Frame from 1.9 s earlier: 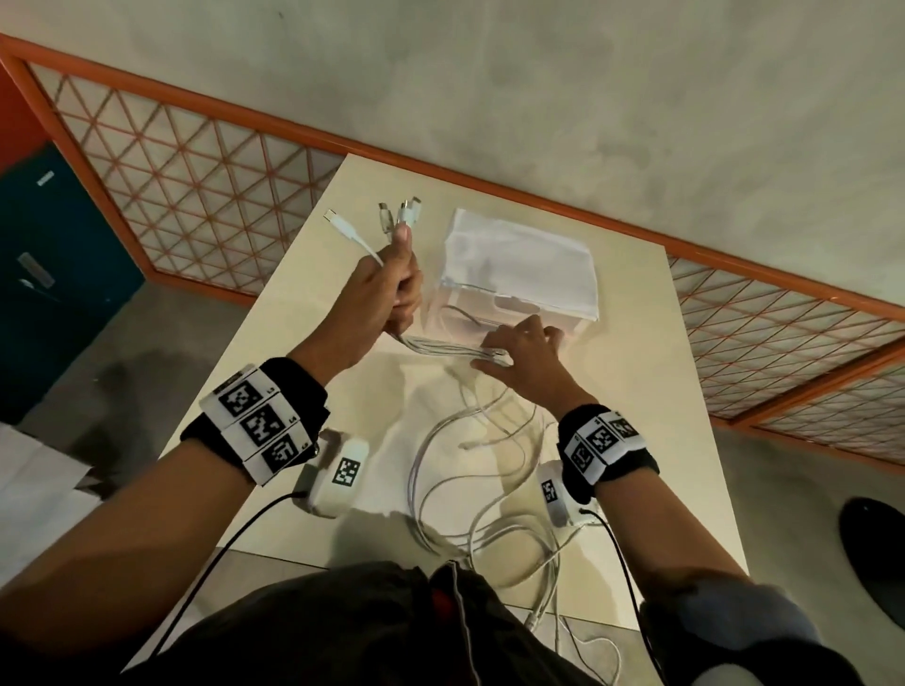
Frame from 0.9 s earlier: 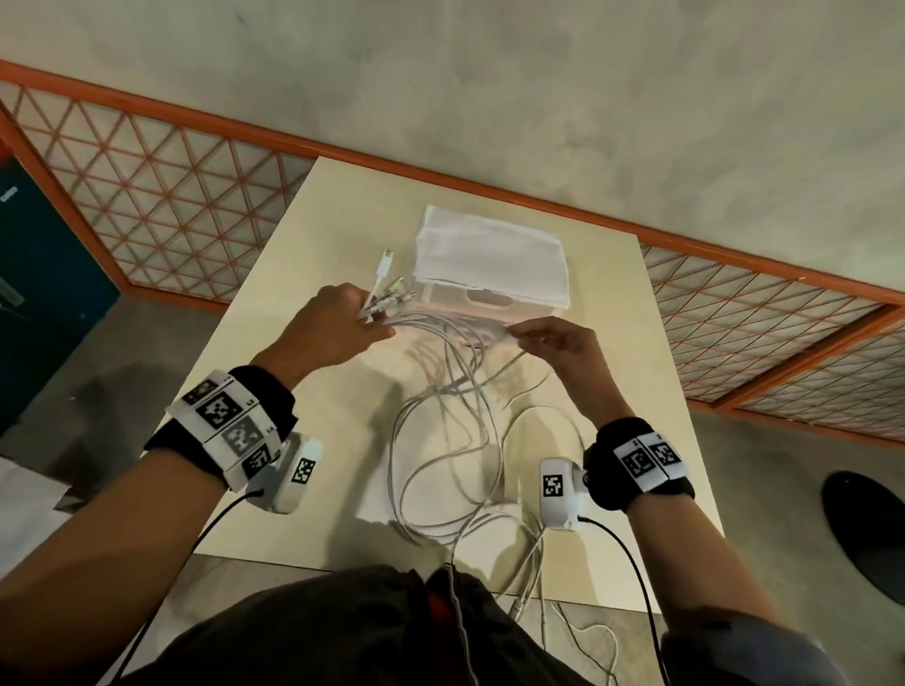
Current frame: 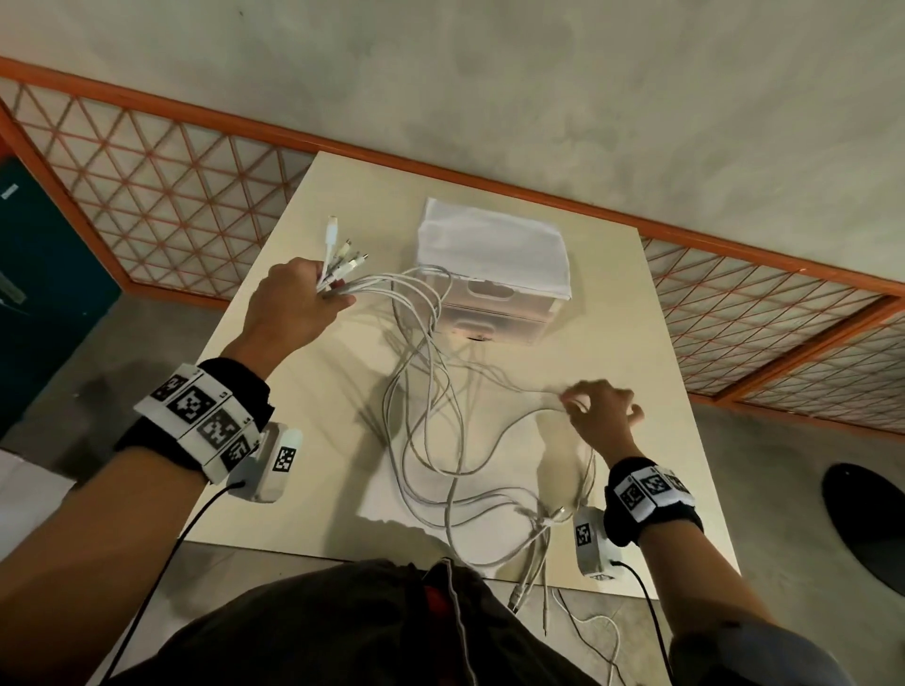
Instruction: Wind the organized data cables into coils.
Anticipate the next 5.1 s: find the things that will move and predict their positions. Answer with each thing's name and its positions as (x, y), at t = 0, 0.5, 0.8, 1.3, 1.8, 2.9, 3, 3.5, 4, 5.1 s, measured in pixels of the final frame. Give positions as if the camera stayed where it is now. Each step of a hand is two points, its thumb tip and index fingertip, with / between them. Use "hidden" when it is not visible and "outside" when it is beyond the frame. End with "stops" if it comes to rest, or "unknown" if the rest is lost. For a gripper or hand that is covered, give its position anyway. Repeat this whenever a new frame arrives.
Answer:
bundle of white data cables: (431, 365) (465, 351) (462, 349) (464, 347) (460, 352) (501, 351) (499, 351) (495, 334) (512, 280) (464, 357)
left hand: (358, 297)/(339, 295) (414, 291)/(404, 280) (406, 288)/(393, 277) (424, 282)/(409, 276) (421, 268)/(405, 264) (433, 255)/(413, 255) (427, 253)/(408, 250) (421, 249)/(398, 254) (372, 247)/(353, 250) (405, 274)/(386, 273)
right hand: (565, 402)/(561, 401) (439, 330)/(455, 296) (495, 308)/(488, 292) (483, 296)/(482, 309) (446, 326)/(445, 319) (488, 286)/(480, 312) (481, 301)/(473, 313) (478, 321)/(494, 374) (566, 304)/(577, 319) (483, 331)/(494, 286)

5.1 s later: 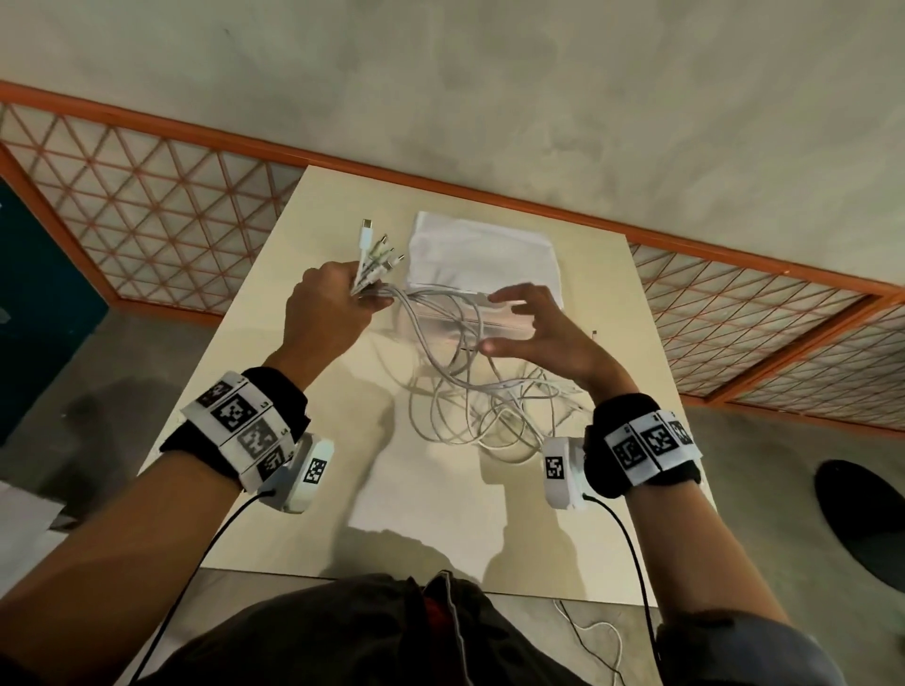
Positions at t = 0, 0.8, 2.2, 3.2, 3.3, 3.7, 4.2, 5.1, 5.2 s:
bundle of white data cables: (460, 371) (468, 346) (506, 335) (516, 319) (521, 318) (542, 326) (522, 323) (522, 253) (515, 247)
left hand: (399, 290)/(380, 289) (393, 276)/(370, 271) (380, 301)/(348, 289) (474, 274)/(491, 272) (491, 284)/(504, 267) (510, 321)/(512, 329) (479, 268)/(464, 250) (467, 160)/(461, 172) (469, 159)/(469, 180)
right hand: (478, 346)/(488, 299) (470, 352)/(478, 366) (569, 377)/(575, 382) (528, 284)/(539, 313) (525, 278)/(537, 312) (556, 271)/(551, 305) (549, 301)/(574, 322) (537, 308)/(562, 316) (548, 312)/(565, 309)

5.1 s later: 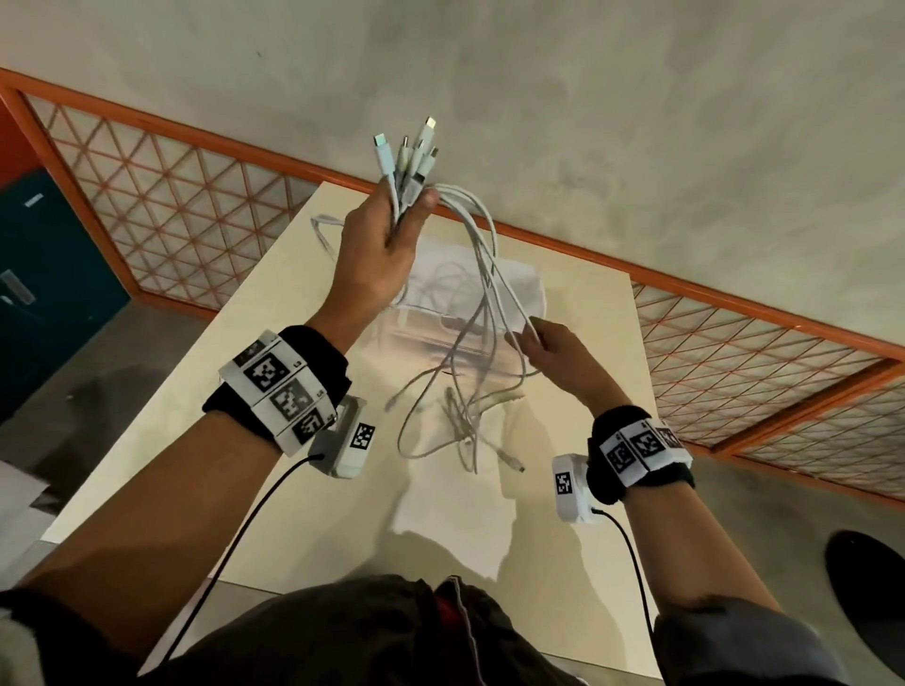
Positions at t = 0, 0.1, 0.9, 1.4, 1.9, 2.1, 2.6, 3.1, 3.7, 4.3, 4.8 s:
bundle of white data cables: (488, 283) (482, 276) (485, 285) (485, 287) (489, 285) (477, 274) (462, 340) (440, 380) (422, 378) (410, 384) (417, 382)
left hand: (428, 189)/(426, 200) (427, 189)/(429, 208) (404, 195)/(407, 204) (430, 201)/(430, 219) (421, 192)/(418, 218) (415, 180)/(414, 213) (476, 269)/(468, 261) (460, 277)/(439, 310) (440, 243)/(414, 281) (403, 268)/(394, 307) (416, 275)/(438, 317)
right hand: (508, 338)/(532, 349) (521, 343)/(537, 342) (494, 382)/(510, 402) (490, 401)/(528, 392) (523, 373)/(528, 378) (534, 406)/(544, 401) (518, 306)/(508, 304) (531, 383)/(533, 395) (396, 363)/(416, 385) (435, 307)/(429, 334) (436, 292)/(435, 277)

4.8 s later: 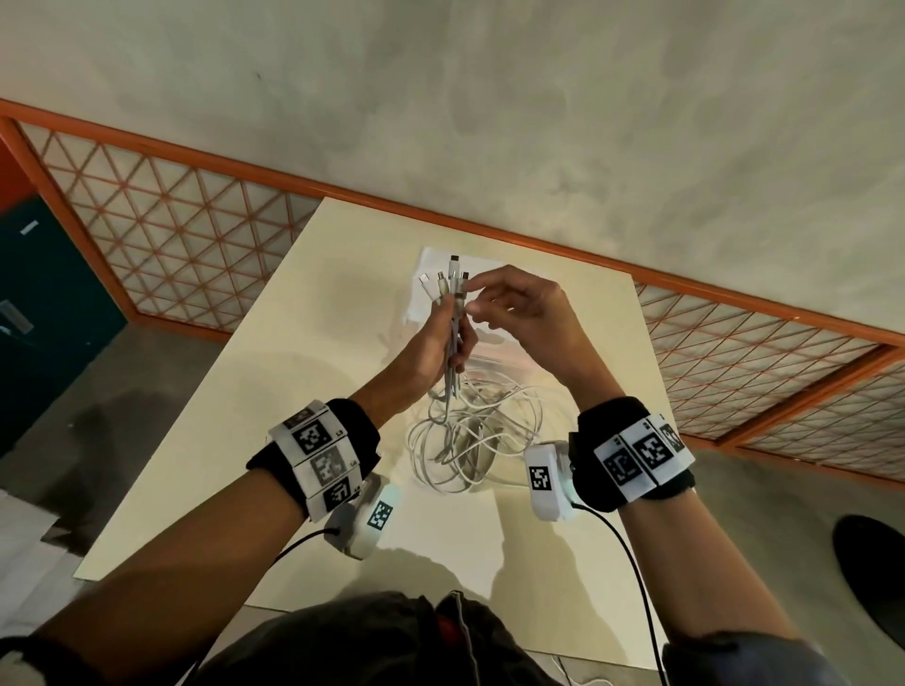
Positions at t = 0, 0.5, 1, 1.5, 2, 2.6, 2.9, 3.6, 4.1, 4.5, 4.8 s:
bundle of white data cables: (452, 396) (463, 394) (466, 393) (468, 393) (466, 392) (471, 398) (476, 389) (476, 403) (491, 391) (492, 385) (487, 380)
left hand: (444, 290)/(470, 331) (470, 305)/(487, 318) (477, 309)/(491, 323) (489, 315)/(498, 332) (468, 294)/(478, 293) (496, 324)/(491, 328) (488, 302)/(495, 323) (464, 313)/(466, 358) (445, 263)/(423, 301) (422, 266)/(420, 312) (415, 254)/(402, 288)
right hand: (468, 306)/(466, 292) (481, 315)/(489, 304) (488, 297)/(494, 286) (502, 291)/(492, 275) (483, 292)/(490, 271) (485, 293)/(484, 287) (497, 293)/(447, 321) (477, 321)/(485, 359) (491, 313)/(514, 363) (508, 297)/(508, 349) (491, 301)/(489, 343)

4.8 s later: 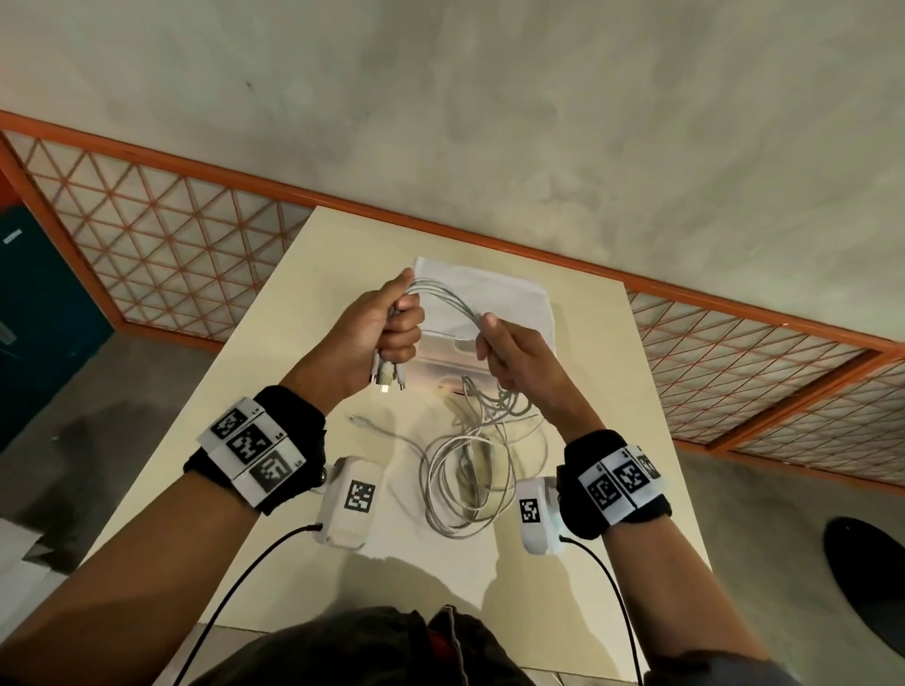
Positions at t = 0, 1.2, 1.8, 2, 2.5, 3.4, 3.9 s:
bundle of white data cables: (484, 396) (464, 413) (451, 431) (449, 426) (448, 405) (421, 386) (423, 381)
left hand: (410, 269)/(397, 304) (470, 343)/(473, 372) (488, 390)/(472, 427) (486, 384)/(473, 416) (466, 336)/(469, 374) (384, 256)/(401, 292) (374, 252)/(389, 285)
right hand: (486, 316)/(485, 358) (466, 316)/(436, 330) (443, 313)/(443, 345) (459, 308)/(466, 332) (481, 285)/(455, 299) (404, 418)/(414, 429) (422, 414)/(444, 431)

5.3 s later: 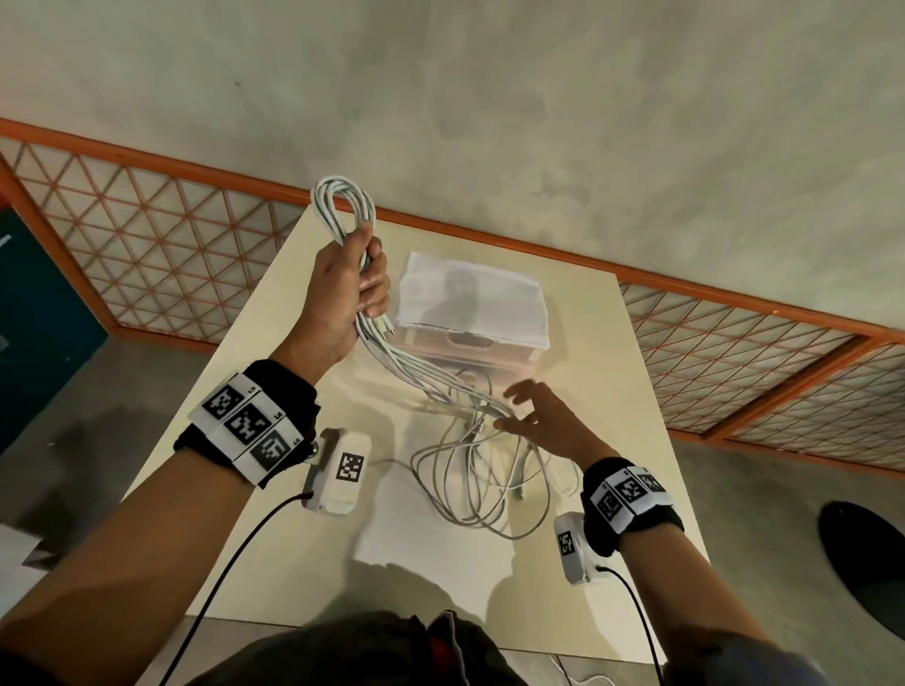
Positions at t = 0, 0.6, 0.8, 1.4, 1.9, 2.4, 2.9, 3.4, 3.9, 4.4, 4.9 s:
bundle of white data cables: (424, 375) (407, 375) (418, 365) (404, 376) (421, 413) (425, 413) (427, 342) (420, 335) (420, 336) (421, 324) (424, 317)
left hand: (369, 222)/(375, 257) (387, 222)/(392, 259) (419, 219)/(423, 258) (445, 245)/(438, 281) (470, 308)/(449, 337) (481, 301)/(459, 330) (427, 181)/(433, 224) (403, 167)/(412, 210) (402, 193)/(408, 230) (394, 169)/(400, 209) (370, 149)/(378, 189)
right hand: (497, 423)/(505, 403) (524, 432)/(526, 425) (493, 393)/(479, 385) (431, 417)/(432, 427) (521, 377)/(514, 385) (547, 339)/(539, 351) (445, 419)/(435, 428) (424, 442)/(442, 457) (508, 406)/(495, 385) (521, 410)/(523, 413) (597, 406)/(592, 393)

